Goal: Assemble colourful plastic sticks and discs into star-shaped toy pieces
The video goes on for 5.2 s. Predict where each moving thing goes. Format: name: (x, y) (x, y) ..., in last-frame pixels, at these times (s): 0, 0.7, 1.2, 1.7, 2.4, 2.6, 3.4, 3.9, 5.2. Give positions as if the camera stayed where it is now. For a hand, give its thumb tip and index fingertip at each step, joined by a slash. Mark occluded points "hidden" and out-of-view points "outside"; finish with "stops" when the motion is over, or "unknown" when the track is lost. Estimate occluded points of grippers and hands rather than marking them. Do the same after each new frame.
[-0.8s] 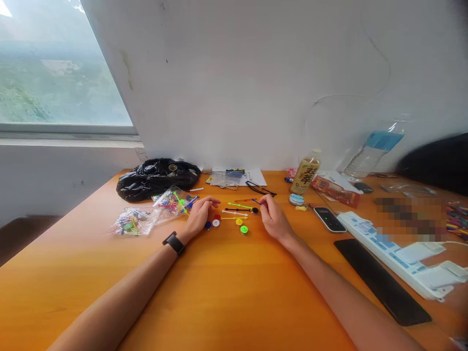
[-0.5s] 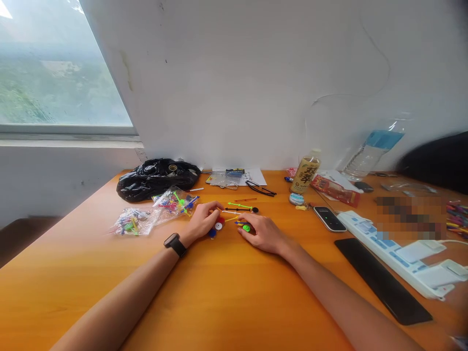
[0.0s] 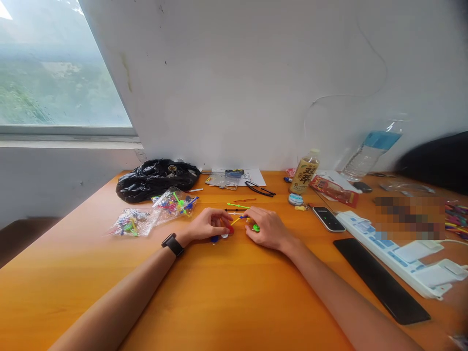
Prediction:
blue plastic stick: (244, 217) (243, 230) (236, 244) (253, 221) (242, 209) (231, 221) (228, 225) (233, 223) (233, 223)
blue plastic disc: (214, 238) (215, 238) (215, 238) (214, 239) (232, 227) stops
white plastic disc: (224, 235) (225, 235) (228, 225) (236, 215) stops
red plastic disc: (230, 230) (233, 225) (233, 221) (243, 211) stops
left hand: (231, 232)/(233, 223) (232, 225)/(235, 226) (228, 216)/(230, 218) (215, 243)/(231, 231) (236, 231)/(235, 227) (237, 235)/(235, 227) (234, 231)/(233, 227) (235, 223)/(233, 227) (234, 216)/(233, 212)
right hand: (249, 225)/(245, 220) (243, 229)/(237, 225) (236, 245)/(229, 238) (245, 224)/(248, 213) (247, 213)/(244, 218) (240, 222)/(231, 221) (238, 226)/(236, 228) (238, 225)/(236, 228) (237, 221)/(236, 217)

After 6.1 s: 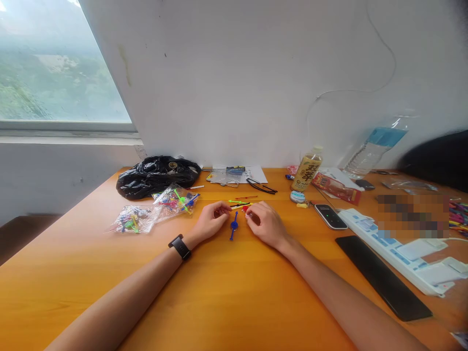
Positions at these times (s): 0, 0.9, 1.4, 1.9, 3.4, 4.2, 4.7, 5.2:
left hand: (229, 215)/(233, 213) (225, 203)/(227, 203) (222, 199)/(224, 203) (211, 201)/(220, 207) (218, 203)/(222, 202) (222, 208)/(226, 206) stops
right hand: (249, 216)/(246, 217) (246, 208)/(244, 211) (262, 197)/(258, 198) (273, 198)/(267, 196) (265, 201)/(260, 194) (255, 208)/(251, 210) (254, 209)/(250, 211) (252, 212)/(243, 208)

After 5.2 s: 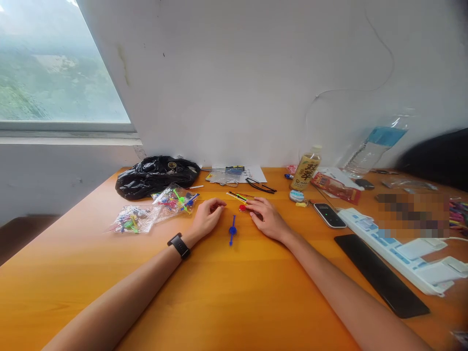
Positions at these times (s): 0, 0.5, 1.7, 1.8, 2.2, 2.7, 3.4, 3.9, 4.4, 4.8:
blue plastic stick: (233, 231) (233, 231) (218, 210) (219, 210) (221, 204) stops
blue plastic disc: (233, 231) (233, 231) (217, 212) (218, 212) (219, 208) (218, 208) hidden hidden (218, 208) (218, 208)
yellow plastic stick: (245, 205) (245, 205) (245, 205) (245, 205) (245, 205) hidden hidden (252, 194) (263, 197) (273, 200)
left hand: (222, 206)/(226, 207) (223, 207)/(226, 207) (220, 211)/(223, 206) (220, 213)/(224, 207) (218, 212)/(222, 204) (223, 210)/(228, 203) (225, 214)/(232, 211) (226, 214)/(231, 211) (233, 227)/(238, 230) (233, 217)/(239, 216)
right hand: (252, 212)/(243, 207) (250, 213)/(241, 208) (251, 212)/(242, 207) (252, 211)/(243, 206) (251, 210)/(245, 206) (253, 208)/(246, 204) (250, 213)/(243, 208) (261, 200)/(255, 197) (260, 212)/(269, 214) (264, 199)/(267, 198)

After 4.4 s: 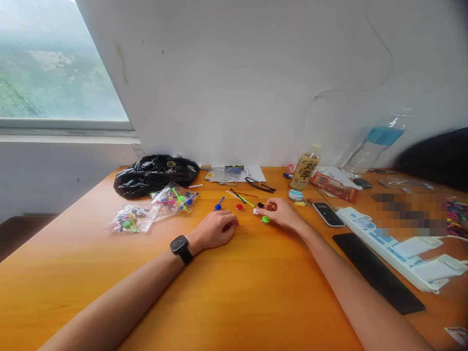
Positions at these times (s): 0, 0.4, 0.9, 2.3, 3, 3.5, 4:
yellow plastic stick: (263, 196) (273, 199) (249, 232) (234, 224) (238, 220) (241, 222) (235, 226)
yellow plastic disc: hidden (265, 197) (238, 229) (235, 226) stops
left hand: (232, 226)/(237, 230) (232, 217)/(238, 215) (236, 219)/(238, 219) (238, 229)/(236, 225) (239, 228)/(234, 230) (243, 232)/(237, 228) (226, 205)/(230, 205)
right hand: (259, 211)/(268, 213) (264, 198)/(267, 198) (240, 232)/(237, 224) (237, 223)/(241, 219) (239, 216)/(240, 216) (248, 204)/(245, 209) (265, 193)/(257, 209)

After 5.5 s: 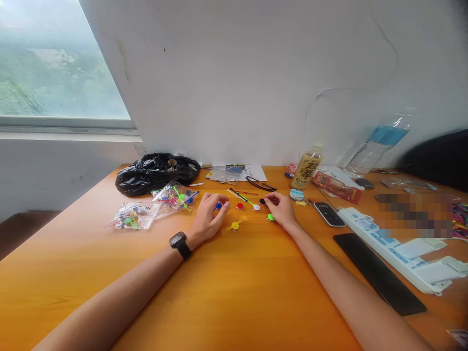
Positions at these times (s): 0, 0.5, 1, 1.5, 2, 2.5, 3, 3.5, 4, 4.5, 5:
yellow plastic stick: (235, 225) (235, 225) (234, 226) (230, 209) (223, 204) (210, 202) stops
yellow plastic disc: (235, 225) (235, 225) (234, 225) (226, 212) (220, 205) (211, 203) stops
black plastic stick: (238, 195) (238, 195) (238, 195) (238, 195) (238, 195) (243, 200) (269, 197) (271, 200) (234, 205) (238, 216) (237, 219)
black plastic disc: (262, 201) (262, 201) (262, 201) (262, 201) (262, 201) (262, 201) (262, 201) (263, 201) (237, 222) stops
left hand: (228, 204)/(229, 204) (242, 228)/(243, 213) (243, 234)/(245, 222) (227, 214)/(234, 212) (221, 208)/(228, 204) (234, 220)/(239, 222) (232, 218)/(237, 209) (237, 223)/(238, 201) (224, 214)/(232, 212) (229, 213)/(231, 205) (236, 224)/(238, 225)
right hand: (265, 198)/(265, 199) (263, 198)/(263, 200) (261, 198)/(260, 199) (248, 214)/(241, 205) (248, 213)/(242, 209) (251, 210)/(247, 208) (269, 197)/(263, 198) (264, 197)/(263, 198) (242, 215)/(238, 214) (250, 217)/(246, 224) (244, 220)/(242, 225)

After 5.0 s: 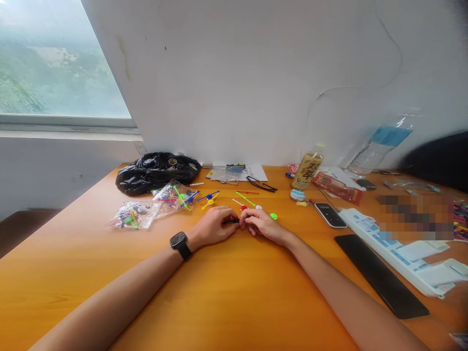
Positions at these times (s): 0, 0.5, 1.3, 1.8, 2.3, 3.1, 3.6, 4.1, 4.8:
green plastic disc: (273, 216) (273, 216) (273, 216) hidden hidden hidden (272, 216) (266, 213) (258, 219)
left hand: (237, 224)/(238, 225) (236, 221)/(235, 225) (234, 223)/(235, 226) (235, 223)/(236, 226) (232, 208)/(234, 206) (231, 205)/(234, 206) (235, 211)/(236, 208) (237, 214)/(237, 208) (237, 214)/(238, 208)
right hand: (245, 221)/(242, 225) (239, 219)/(243, 220) (243, 210)/(240, 206) (245, 207)/(242, 208) (260, 206)/(252, 208) (263, 205)/(256, 220) (271, 203)/(268, 205) (261, 211)/(261, 205) (264, 205)/(259, 205)

